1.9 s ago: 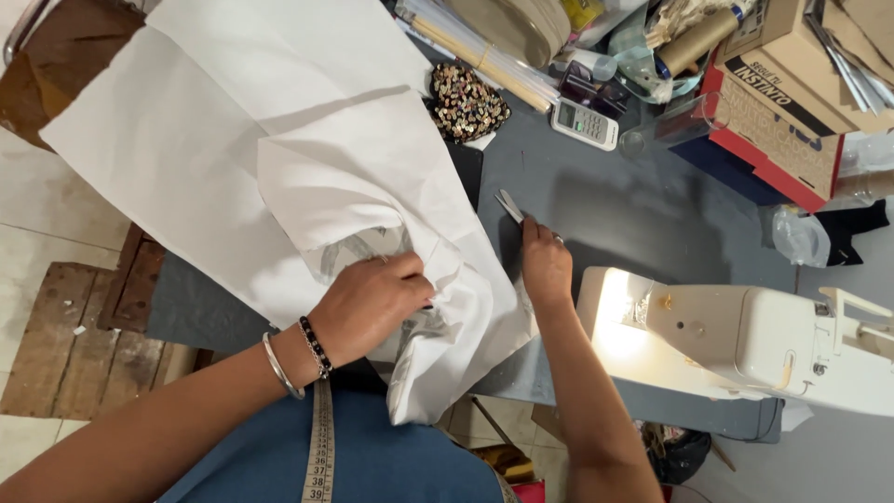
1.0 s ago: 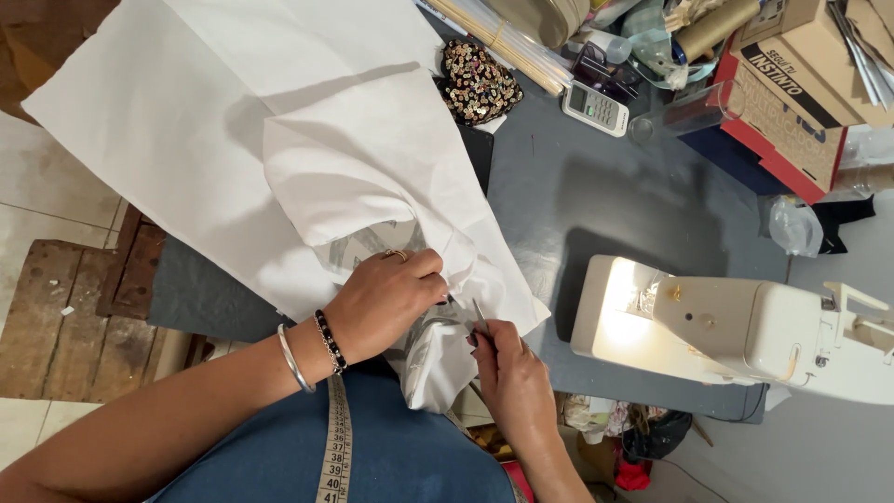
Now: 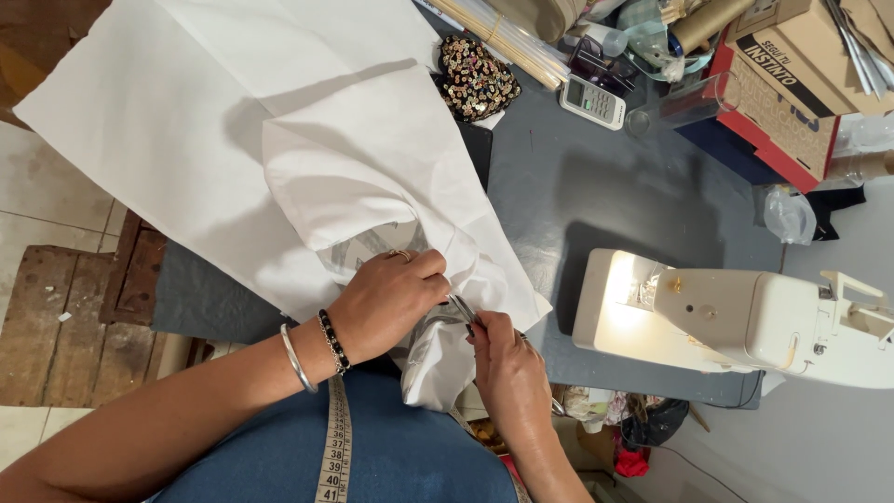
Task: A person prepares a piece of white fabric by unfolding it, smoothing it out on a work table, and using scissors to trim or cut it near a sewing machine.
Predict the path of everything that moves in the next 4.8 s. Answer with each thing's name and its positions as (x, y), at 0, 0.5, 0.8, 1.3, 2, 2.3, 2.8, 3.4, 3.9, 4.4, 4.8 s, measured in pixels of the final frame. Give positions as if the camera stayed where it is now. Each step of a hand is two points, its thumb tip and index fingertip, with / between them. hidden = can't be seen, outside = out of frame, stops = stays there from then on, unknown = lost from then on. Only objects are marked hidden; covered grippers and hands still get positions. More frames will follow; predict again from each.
metal scissors: (475, 324) (476, 320) (474, 315) (468, 314) (490, 298) (489, 295) (493, 298) (491, 303) (492, 303) (479, 332) (479, 333)
left hand: (439, 292)/(423, 302) (417, 291)/(422, 306) (422, 293)/(426, 303) (448, 293)/(429, 303) (444, 301)/(426, 300) (438, 306)/(423, 309) (433, 299)/(423, 302) (440, 306)/(421, 307) (443, 307)/(431, 309) (440, 303)/(433, 312) (434, 306)/(432, 312)
right hand: (475, 333)/(482, 324) (476, 331)/(484, 321) (469, 329)/(478, 313) (467, 321)/(474, 303) (458, 286)/(463, 291) (465, 274)/(467, 270) (445, 300)/(455, 295) (459, 293)/(464, 293) (482, 300)/(483, 295) (477, 339)/(487, 341) (475, 340)/(486, 339)

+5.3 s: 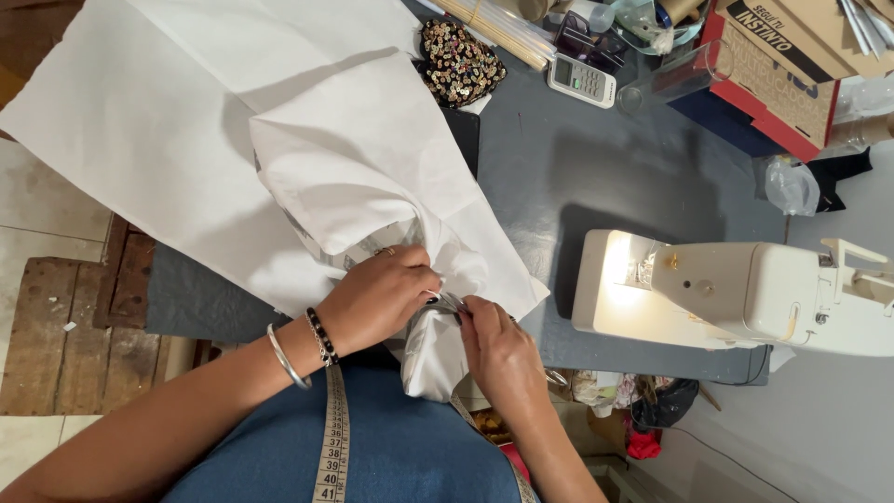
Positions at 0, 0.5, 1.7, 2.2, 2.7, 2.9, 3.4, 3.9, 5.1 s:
white fabric cover with gray patterned side: (377, 205) (380, 205) (381, 205) (379, 203) (442, 222) (446, 212) (388, 241) (367, 234) (361, 247)
metal scissors: (465, 310) (485, 320) (498, 294) (486, 302) (634, 301) (686, 373) (556, 223) (497, 260) (497, 260)
left hand: (433, 292)/(426, 298) (436, 296)/(428, 292) (428, 302)/(410, 299) (391, 276)/(419, 265) (306, 160)/(347, 165) (238, 195)/(279, 196) (275, 286)/(253, 259) (257, 320)/(251, 309) (362, 331)/(373, 320)
right hand: (460, 320)/(471, 306) (467, 311)/(472, 308) (468, 275)/(463, 273) (442, 294)/(446, 288) (584, 297)/(591, 277) (603, 365)/(601, 336) (555, 219)/(554, 201) (341, 292)/(345, 288) (406, 272)/(367, 235)

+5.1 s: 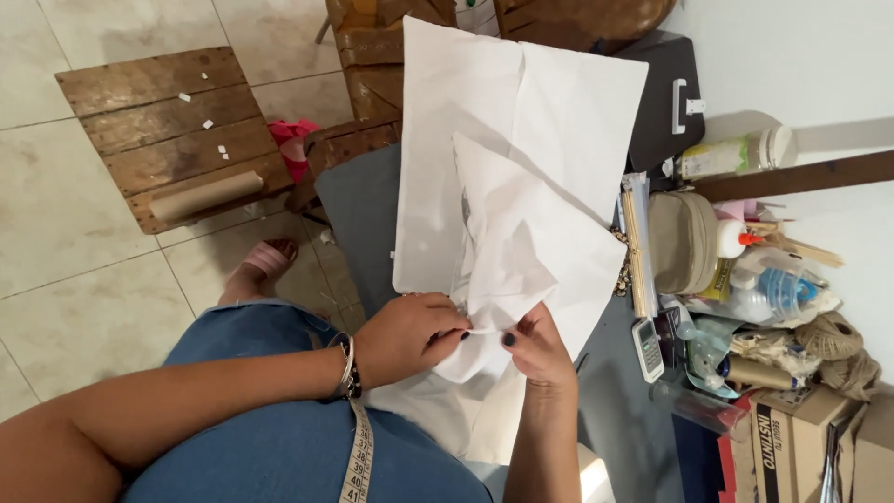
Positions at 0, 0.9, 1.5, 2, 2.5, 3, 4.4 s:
white fabric cover with gray patterned side: (503, 286) (499, 290) (496, 295) (494, 298) (498, 307) (518, 316) (539, 322)
left hand: (461, 331)/(468, 333) (419, 320)/(420, 312) (429, 359)/(427, 359) (409, 366)/(416, 339) (416, 348)/(432, 343) (452, 331)/(454, 337) (483, 344)/(479, 338)
right hand: (493, 331)/(493, 284) (428, 306)/(443, 306) (482, 310)/(477, 294) (494, 320)/(488, 295) (484, 338)/(480, 306) (514, 359)/(535, 328) (511, 350)/(498, 355)

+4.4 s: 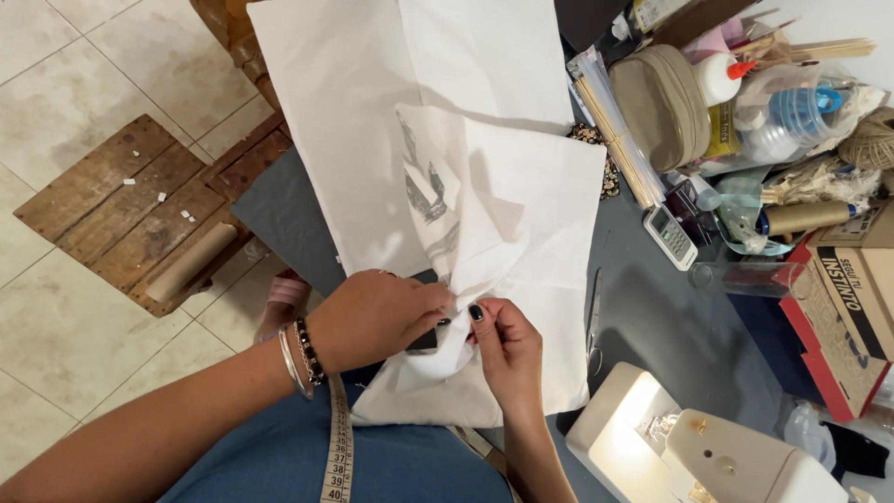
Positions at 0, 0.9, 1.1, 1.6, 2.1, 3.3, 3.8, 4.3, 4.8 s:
white fabric cover with gray patterned side: (496, 268) (472, 252) (486, 260) (663, 277) (702, 281) (523, 351) (636, 280) (580, 172) (535, 302)
left hand: (439, 316)/(438, 310) (385, 284)/(370, 252) (460, 332)/(478, 303) unknown
right hand: (479, 308)/(469, 317) (410, 246)/(409, 230) (417, 216)/(413, 196) (586, 20)/outside (585, 83)/(596, 34) (639, 373)/(800, 303) (659, 368)/(721, 317) (698, 318)/(735, 261) (644, 293)/(675, 248)

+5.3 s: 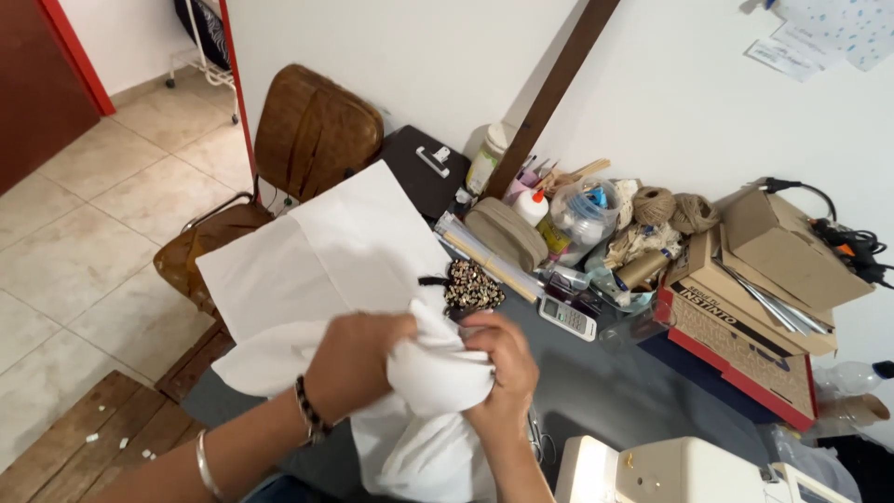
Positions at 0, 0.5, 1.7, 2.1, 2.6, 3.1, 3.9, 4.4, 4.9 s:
white fabric cover with gray patterned side: (412, 398) (415, 443) (378, 348) (392, 366) (408, 404) (401, 435) (414, 450) (361, 379) (397, 392)
left hand: (418, 341)/(400, 351) (423, 427)/(436, 411) (316, 261)/(325, 246) (406, 336)/(418, 312) (399, 351)/(395, 340) (414, 414)/(428, 405) (415, 445)/(424, 430) (320, 284)/(313, 250) (377, 329)/(391, 314)
right hand: (451, 353)/(464, 346) (444, 363)/(444, 351) (504, 372)/(514, 349) (438, 340)/(448, 297) (442, 339)/(437, 326) (438, 372)/(436, 356) (434, 378)/(432, 361) (414, 440)/(420, 424) (458, 370)/(454, 340)

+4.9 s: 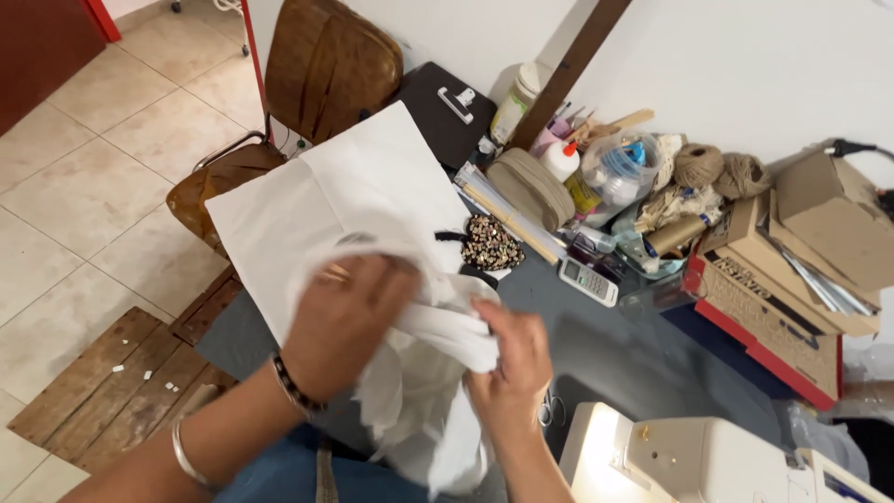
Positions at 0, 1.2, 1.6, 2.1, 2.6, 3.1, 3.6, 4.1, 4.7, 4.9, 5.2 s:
white fabric cover with gray patterned side: (412, 356) (414, 400) (387, 410) (389, 412) (397, 387) (360, 340) (324, 308) (308, 324) (372, 426) (328, 358) (361, 338)
left hand: (393, 289)/(409, 275) (425, 366)/(426, 352) (380, 341)/(406, 331) (406, 384)/(422, 378) (408, 436)/(412, 425) (340, 414)/(338, 400) (325, 296)/(371, 274) (330, 220)/(339, 227) (308, 317)/(309, 312) (333, 254)/(355, 236) (430, 299)/(442, 263)
right hand: (477, 336)/(474, 306) (446, 345)/(460, 324) (412, 374)/(416, 364) (427, 364)/(424, 369) (445, 342)/(428, 342) (403, 304)/(398, 302) (344, 323)/(363, 305) (445, 403)/(436, 413) outside (552, 405)/(567, 437) (424, 255)/(454, 261)

